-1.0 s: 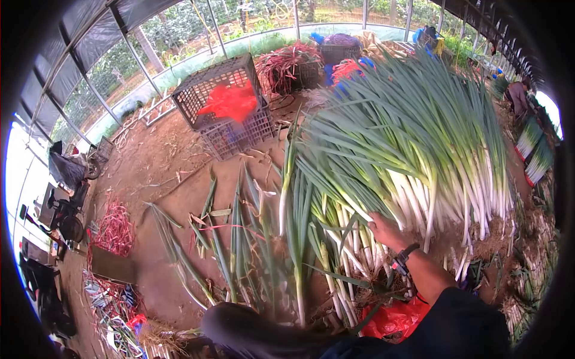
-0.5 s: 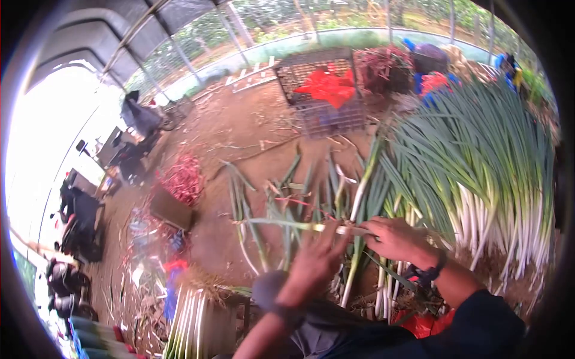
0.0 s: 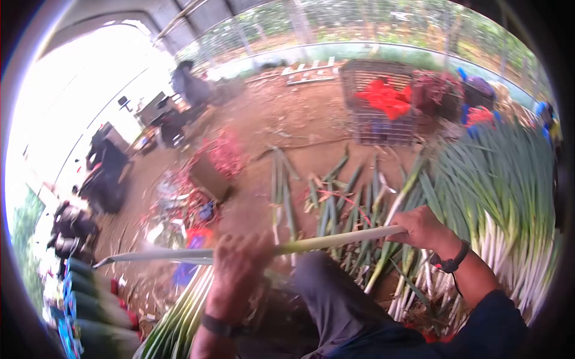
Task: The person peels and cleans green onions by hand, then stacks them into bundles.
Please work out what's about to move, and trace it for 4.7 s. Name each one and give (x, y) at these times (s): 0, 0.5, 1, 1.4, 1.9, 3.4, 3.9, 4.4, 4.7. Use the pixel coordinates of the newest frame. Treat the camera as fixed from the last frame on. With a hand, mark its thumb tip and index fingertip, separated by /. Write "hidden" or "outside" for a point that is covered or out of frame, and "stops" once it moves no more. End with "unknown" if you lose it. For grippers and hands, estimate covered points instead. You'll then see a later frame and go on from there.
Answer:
long green onion with white stalk: (279, 250) (139, 313) (167, 308) (176, 302) (175, 303) hidden hidden hidden hidden
thick green onion with white stalk: hidden hidden hidden hidden hidden hidden hidden (475, 204) (399, 179)
left hand: (267, 252)/(267, 241) (137, 332)/(130, 320) (164, 315)/(162, 306) (173, 316)/(174, 309) (182, 315)/(170, 309) unknown
right hand: (385, 240)/(396, 228) (172, 268)/(172, 263) (195, 267)/(195, 264) (199, 275)/(197, 271) (199, 276)/(198, 272) unknown

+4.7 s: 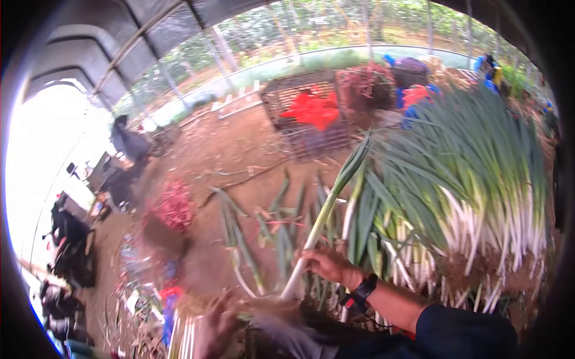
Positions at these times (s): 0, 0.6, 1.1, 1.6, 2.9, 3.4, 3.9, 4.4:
thick green onion with white stalk: (331, 202) (237, 271) (160, 283) outside outside stops
left hand: (233, 312)/(225, 296) (246, 357)/(234, 351) (232, 358)/(217, 351) outside outside stops
right hand: (308, 253)/(302, 248) (228, 242)/(232, 252) (198, 338)/(188, 326) outside (172, 342)/(174, 338) (170, 358)/(172, 353) stops

